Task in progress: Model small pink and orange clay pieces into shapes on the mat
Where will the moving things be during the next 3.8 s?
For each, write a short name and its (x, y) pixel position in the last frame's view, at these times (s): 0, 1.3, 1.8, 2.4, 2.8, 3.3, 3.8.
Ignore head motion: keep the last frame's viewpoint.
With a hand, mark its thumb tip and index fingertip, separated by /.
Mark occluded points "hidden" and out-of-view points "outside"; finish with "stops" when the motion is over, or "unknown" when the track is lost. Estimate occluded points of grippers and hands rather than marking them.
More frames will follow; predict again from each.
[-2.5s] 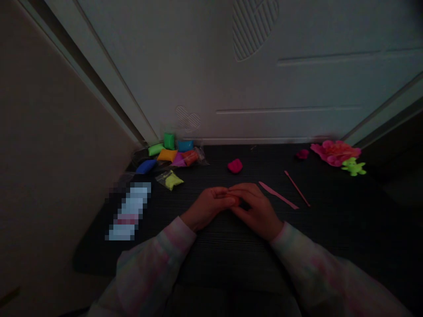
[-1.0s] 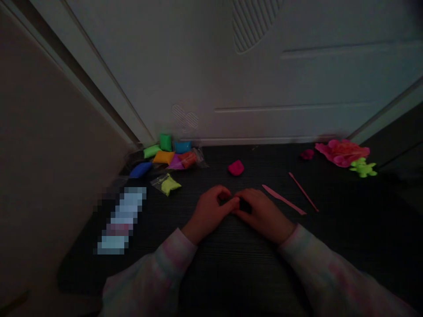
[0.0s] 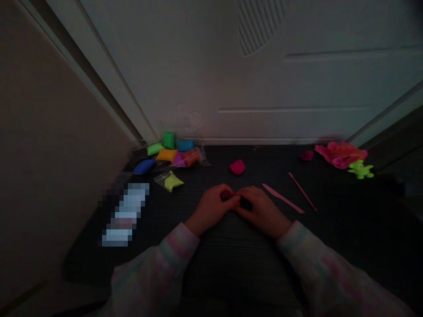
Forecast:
orange clay piece: (236, 203) (235, 187) (236, 184) (234, 177) (225, 171) (216, 166) (219, 166)
left hand: (238, 198)/(237, 199) (233, 193)/(235, 183) (235, 190)/(234, 180) (233, 182)/(233, 176) (224, 175)/(225, 169) (214, 167)/(215, 167) (216, 167)/(216, 165)
right hand: (236, 208)/(233, 201) (240, 191)/(235, 185) (240, 187)/(236, 183) (235, 181)/(238, 177) (229, 173)/(228, 167) (220, 168)/(217, 163) (222, 167)/(219, 164)

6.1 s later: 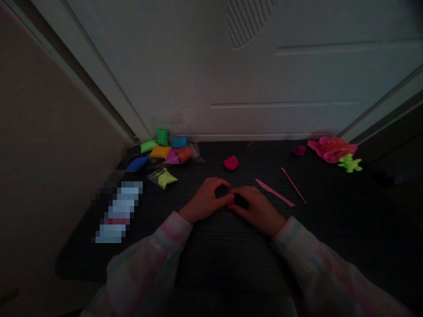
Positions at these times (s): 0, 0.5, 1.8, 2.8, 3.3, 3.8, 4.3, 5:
left hand: (234, 198)/(232, 189) (233, 196)/(231, 185) (115, 201)/(135, 187) (226, 184)/(231, 181) (231, 196)/(230, 195) (232, 199)/(230, 197) (233, 198)/(231, 195) (231, 194)/(230, 193)

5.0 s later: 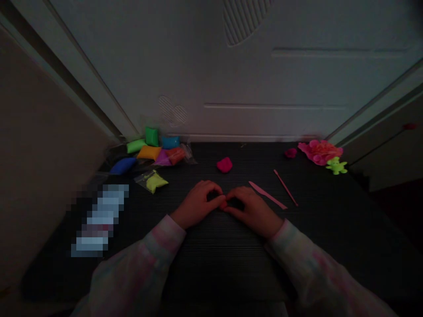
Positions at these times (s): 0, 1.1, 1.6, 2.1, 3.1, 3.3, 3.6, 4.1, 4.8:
orange clay piece: (223, 203) (226, 191) (229, 191) (225, 191) (215, 184) (215, 183) (215, 183) (217, 188) (218, 187)
yellow-green clay bear: (336, 166) (336, 166) (336, 166) (336, 166) (336, 166) (336, 166) (333, 164) (285, 168) (235, 200)
left hand: (225, 199)/(223, 198) (222, 195)/(224, 187) (224, 195)/(226, 189) (222, 192)/(224, 183) (215, 184)/(213, 177) (215, 184)/(213, 178) (216, 184)/(214, 177) (220, 190)/(218, 184) (234, 209)/(231, 194)
right hand: (226, 210)/(225, 203) (231, 198)/(228, 193) (232, 198)/(231, 193) (231, 196)/(229, 191) (294, 169)/(293, 162) (332, 163)/(356, 155) (330, 167)/(340, 160) (288, 175)/(288, 162) (241, 209)/(239, 195)

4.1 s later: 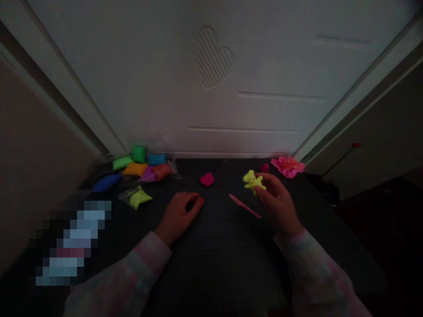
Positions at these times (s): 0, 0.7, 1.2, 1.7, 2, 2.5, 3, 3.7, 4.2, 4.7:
yellow-green clay bear: (254, 182) (214, 212) (215, 211) (222, 202) (228, 197) (237, 192) (246, 196) (268, 173) (279, 172) (275, 171)
left hand: (202, 203)/(202, 198) (213, 221)/(212, 207) (213, 220)/(212, 207) (201, 209)/(204, 195) (200, 209)/(204, 198) stops
right hand: (257, 188)/(257, 177) (220, 220)/(217, 207) (219, 220)/(217, 207) (225, 208)/(225, 200) (230, 201)/(231, 194) (241, 194)/(238, 187) (253, 204)/(240, 188) (265, 179)/(272, 174) (275, 176)/(281, 176) (275, 178)/(281, 177)

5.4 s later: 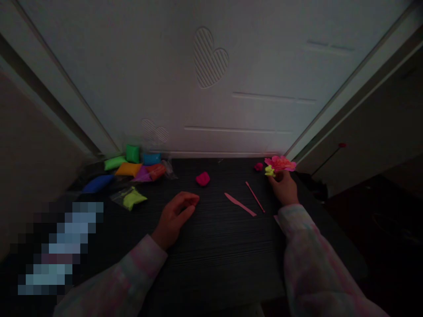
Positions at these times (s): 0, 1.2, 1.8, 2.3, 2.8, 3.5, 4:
yellow-green clay bear: (270, 171) (284, 173) (285, 175) (282, 174) (277, 173) (270, 174) (279, 172)
left hand: (195, 206)/(199, 199) (194, 206)/(198, 200) (194, 206)/(198, 201) (195, 208)/(195, 191) (194, 207)/(195, 196) stops
right hand: (269, 176)/(274, 174) (280, 177)/(285, 176) (279, 179)/(289, 176) (278, 176)/(286, 175) (278, 177)/(283, 172) (273, 178)/(273, 170) (278, 177)/(282, 173)

